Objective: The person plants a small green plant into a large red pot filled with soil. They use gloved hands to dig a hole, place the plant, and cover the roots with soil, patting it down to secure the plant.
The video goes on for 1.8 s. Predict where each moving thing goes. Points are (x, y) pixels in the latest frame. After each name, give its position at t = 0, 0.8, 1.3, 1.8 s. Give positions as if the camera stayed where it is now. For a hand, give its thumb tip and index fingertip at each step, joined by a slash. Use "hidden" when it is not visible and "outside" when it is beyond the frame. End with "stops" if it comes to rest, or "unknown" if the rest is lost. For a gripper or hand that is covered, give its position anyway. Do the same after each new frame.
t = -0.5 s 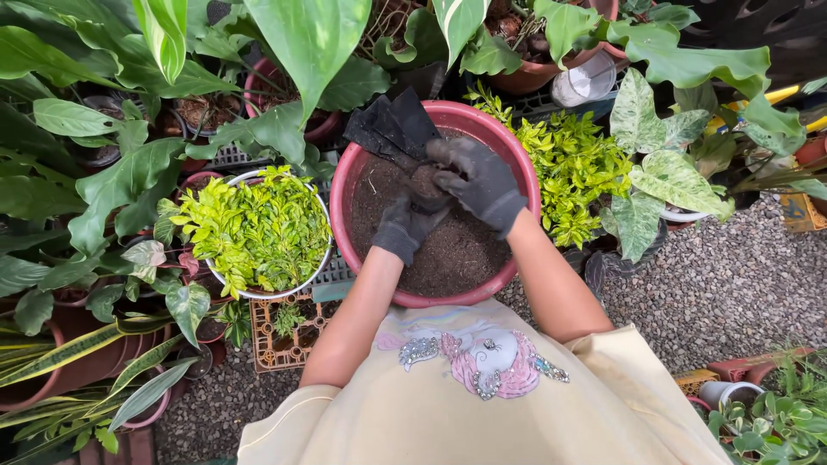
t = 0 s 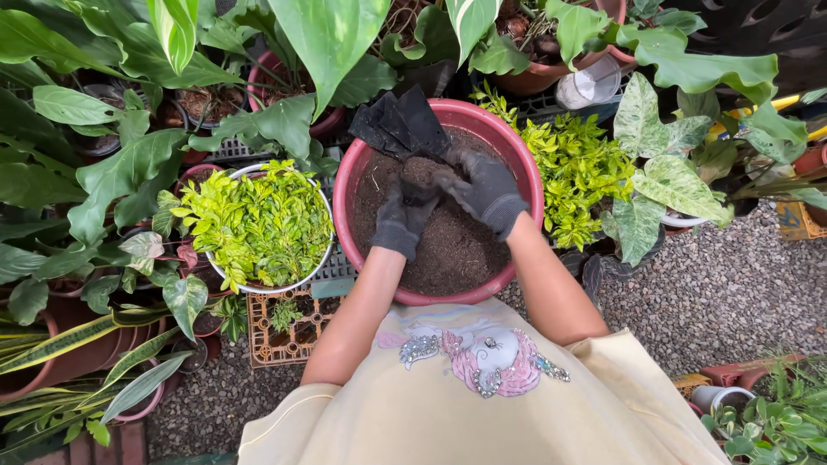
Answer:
small black nursery bag filled with soil: (421, 177) (435, 183) (454, 156) (452, 153)
left hand: (394, 178)/(412, 171) (390, 180)/(427, 169) (391, 174)/(426, 163) (427, 194)/(426, 171)
right hand: (436, 182)/(442, 161) (413, 204)/(441, 153) (424, 194)/(445, 151) (423, 188)/(442, 146)

